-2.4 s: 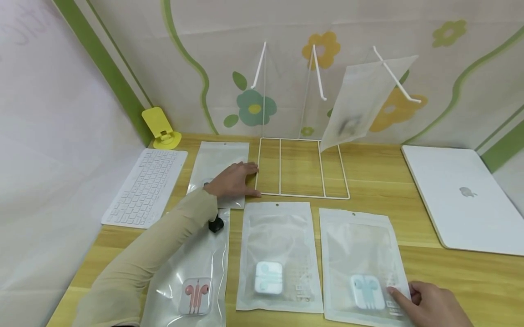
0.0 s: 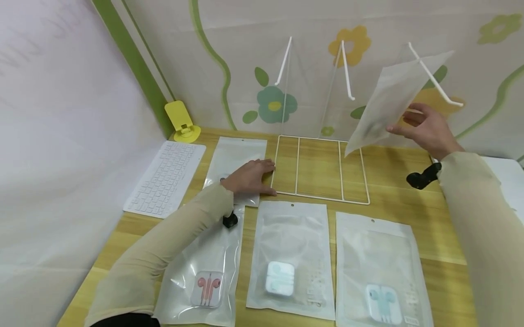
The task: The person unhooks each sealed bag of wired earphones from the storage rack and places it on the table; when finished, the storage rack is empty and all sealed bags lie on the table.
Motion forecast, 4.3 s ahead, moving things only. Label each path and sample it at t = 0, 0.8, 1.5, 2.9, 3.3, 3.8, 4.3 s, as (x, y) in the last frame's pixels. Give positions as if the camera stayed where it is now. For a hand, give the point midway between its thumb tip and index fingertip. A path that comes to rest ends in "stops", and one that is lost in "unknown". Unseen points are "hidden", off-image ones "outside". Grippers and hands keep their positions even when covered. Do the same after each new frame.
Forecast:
sealed bag with black earphones: (394, 102) (390, 101) (399, 116) (446, 173) (471, 187) (482, 193) (427, 177)
right hand: (403, 114) (379, 137) (394, 150) (440, 223) (478, 239) (504, 226) (460, 200)

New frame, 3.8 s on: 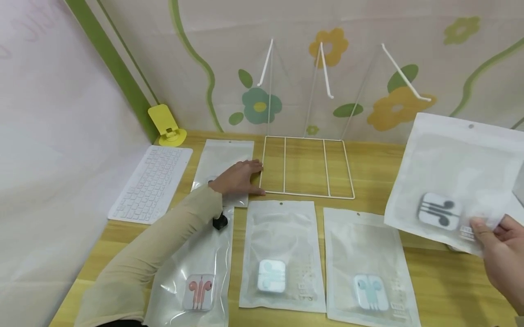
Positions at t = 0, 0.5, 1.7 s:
sealed bag with black earphones: (455, 183) (407, 170) hidden
right hand: (476, 212) (437, 191) unknown

